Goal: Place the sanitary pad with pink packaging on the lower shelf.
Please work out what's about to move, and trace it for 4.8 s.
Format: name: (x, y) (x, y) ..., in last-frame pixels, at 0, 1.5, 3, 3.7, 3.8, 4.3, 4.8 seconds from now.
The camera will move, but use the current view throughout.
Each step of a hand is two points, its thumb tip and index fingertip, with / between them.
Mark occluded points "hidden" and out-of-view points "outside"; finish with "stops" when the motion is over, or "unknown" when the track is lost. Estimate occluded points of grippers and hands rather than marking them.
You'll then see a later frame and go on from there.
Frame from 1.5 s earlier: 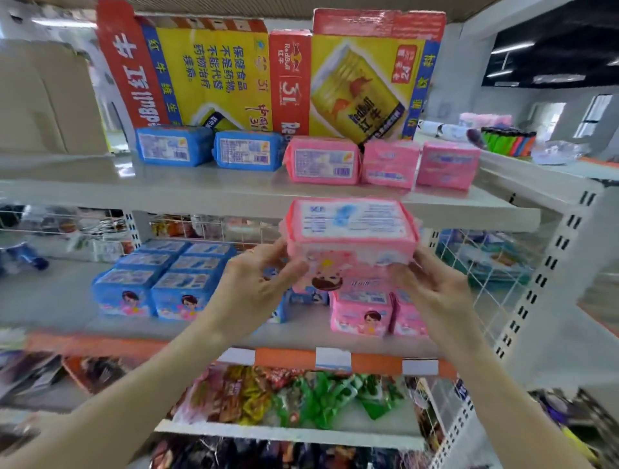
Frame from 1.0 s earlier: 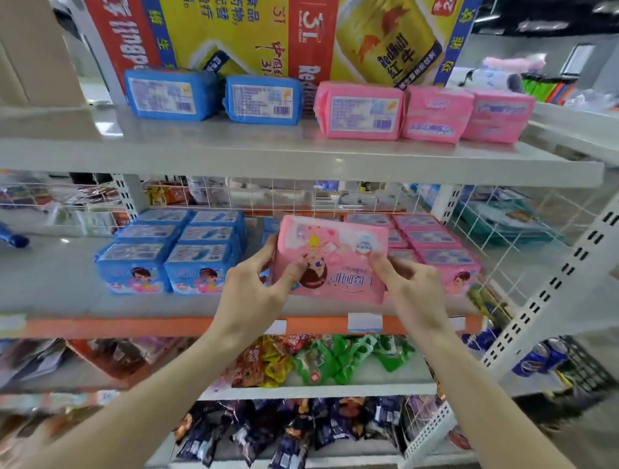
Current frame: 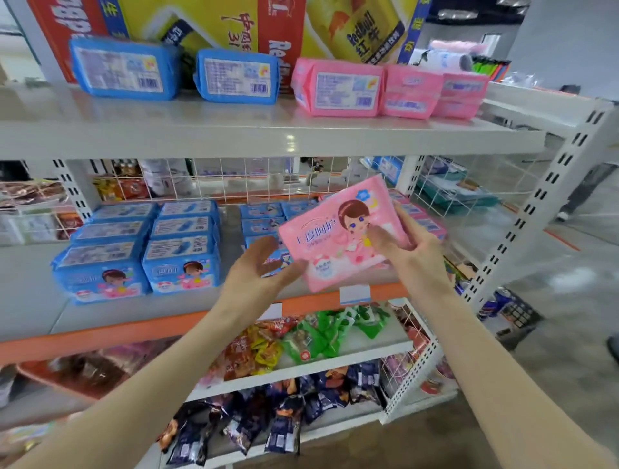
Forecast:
pink sanitary pad pack: (343, 232) (459, 262) (431, 249) stops
left hand: (308, 263)/(285, 239) (440, 261)/(439, 258) (420, 262)/(410, 254) (417, 260)/(410, 252) (417, 260)/(408, 250) (417, 258)/(409, 248) (418, 261)/(402, 239)
right hand: (365, 232)/(381, 198) (488, 261)/(480, 252) (448, 251)/(448, 242) stops

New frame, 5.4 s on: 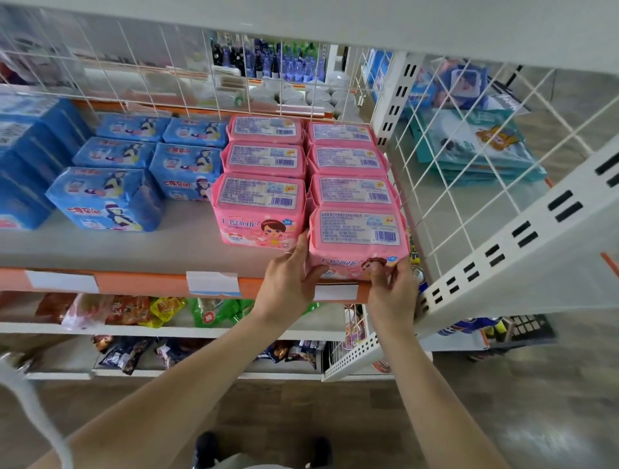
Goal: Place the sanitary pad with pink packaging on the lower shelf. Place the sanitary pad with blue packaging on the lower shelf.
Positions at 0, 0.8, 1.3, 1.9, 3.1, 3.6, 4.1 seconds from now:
pink sanitary pad pack: (358, 241) (355, 243) (344, 243) (337, 242) (345, 199) stops
left hand: (326, 266)/(308, 225) (342, 263)/(335, 224) (272, 222)/(269, 189) (274, 220)/(268, 191) (152, 173)/(94, 40) unknown
right hand: (374, 262)/(381, 247) (390, 230)/(399, 208) (360, 205)/(369, 192) (365, 202)/(371, 189) (161, 145)/(206, 33) unknown

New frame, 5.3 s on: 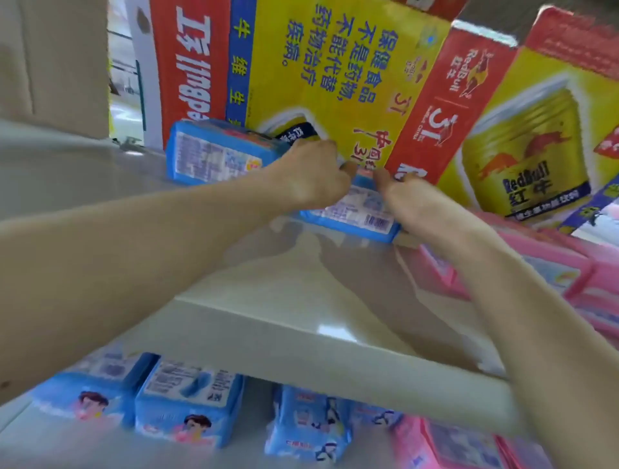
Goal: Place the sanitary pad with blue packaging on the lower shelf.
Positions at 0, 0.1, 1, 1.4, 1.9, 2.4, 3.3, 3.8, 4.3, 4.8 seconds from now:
blue sanitary pad pack: (350, 205) (351, 209) (561, 161) outside outside outside outside outside (49, 429) (31, 432)
left hand: (349, 160)/(327, 167) (351, 164)/(333, 166) (475, 191)/(435, 121) outside/(542, 463) outside outside outside outside (9, 466)/(28, 391) outside/(4, 399)
right hand: (376, 178)/(380, 191) (380, 175)/(379, 197) (589, 260)/outside outside outside outside outside outside/(70, 468) (70, 467)/(90, 449) outside/(102, 434)

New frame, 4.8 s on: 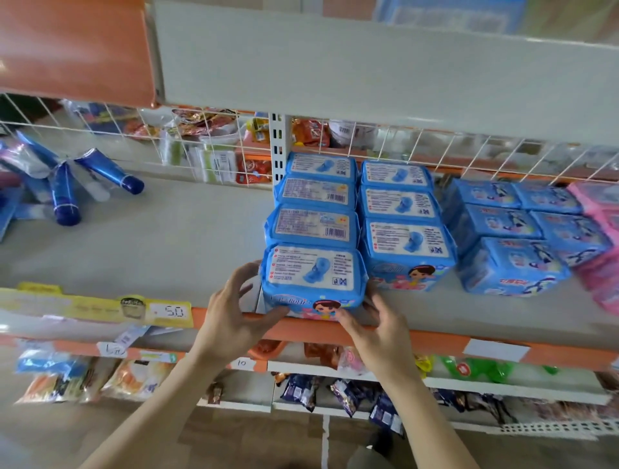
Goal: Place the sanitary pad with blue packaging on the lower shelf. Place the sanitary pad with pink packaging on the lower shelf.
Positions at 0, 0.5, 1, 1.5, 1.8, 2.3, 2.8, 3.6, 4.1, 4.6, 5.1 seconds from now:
blue sanitary pad pack: (313, 280) (311, 282) (311, 280) outside stops
left hand: (290, 312)/(268, 263) (302, 314)/(275, 255) (295, 307)/(273, 260) (285, 322)/(249, 265) (296, 341)/(271, 292) (521, 375)/(483, 299) outside outside outside outside unknown
right hand: (336, 311)/(350, 281) (336, 312)/(340, 297) (334, 308)/(343, 300) (354, 333)/(369, 301) (371, 345)/(386, 302) (608, 422)/outside outside unknown

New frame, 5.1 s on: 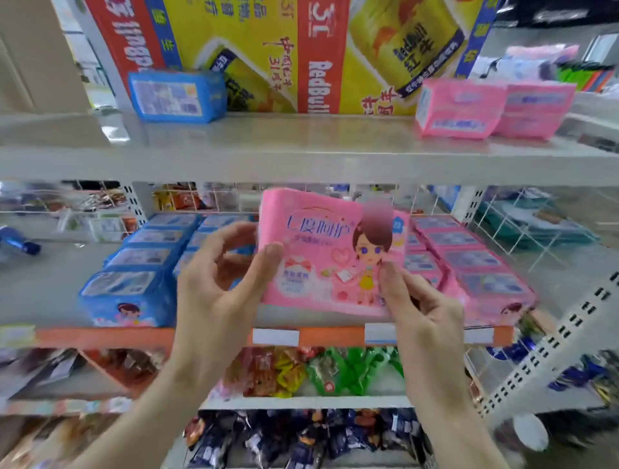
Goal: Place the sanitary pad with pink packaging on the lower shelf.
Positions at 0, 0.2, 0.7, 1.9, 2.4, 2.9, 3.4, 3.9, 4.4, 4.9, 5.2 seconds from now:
pink sanitary pad pack: (333, 251) (310, 325) (310, 322) (357, 330) (387, 320) (414, 310) (422, 312) (416, 305) (413, 295) stops
left hand: (275, 248)/(264, 232) (280, 324)/(270, 307) (266, 367)/(259, 312) (335, 344)/(328, 315) (364, 328)/(357, 304) (407, 321)/(391, 306) (413, 334)/(412, 310) (407, 325)/(404, 304) (407, 308)/(395, 292) (401, 311)/(390, 293) (406, 310)/(390, 296)
right hand: (379, 268)/(357, 279) (344, 333)/(335, 344) (336, 369)/(341, 326) (371, 353)/(377, 339) (401, 347)/(401, 348) (433, 322)/(437, 325) (448, 323)/(449, 315) (442, 316)/(444, 304) (435, 315)/(432, 307) (434, 311)/(431, 312) (432, 312)/(430, 313)

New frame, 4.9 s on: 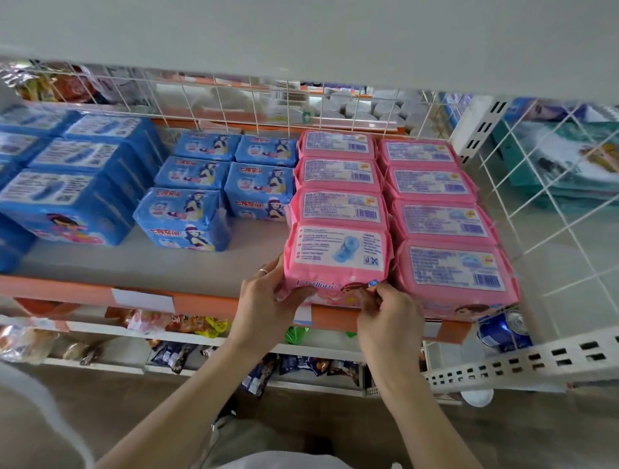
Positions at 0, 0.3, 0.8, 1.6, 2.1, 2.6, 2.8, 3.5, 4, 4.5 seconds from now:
pink sanitary pad pack: (338, 263) (337, 266) (335, 272) (344, 278) stops
left hand: (311, 287)/(305, 259) (314, 291)/(304, 262) (322, 309)/(302, 248) (363, 307)/(332, 208) (362, 297)/(331, 222) (346, 298)/(368, 253) (344, 296)/(366, 252) (416, 307)/(369, 191) unknown
right hand: (362, 291)/(358, 291) (359, 292)/(358, 291) (354, 307)/(369, 265) (451, 229)/(468, 208) (431, 238)/(456, 222) (398, 307)/(414, 246) (396, 302)/(408, 244) (436, 305)/(480, 174) unknown

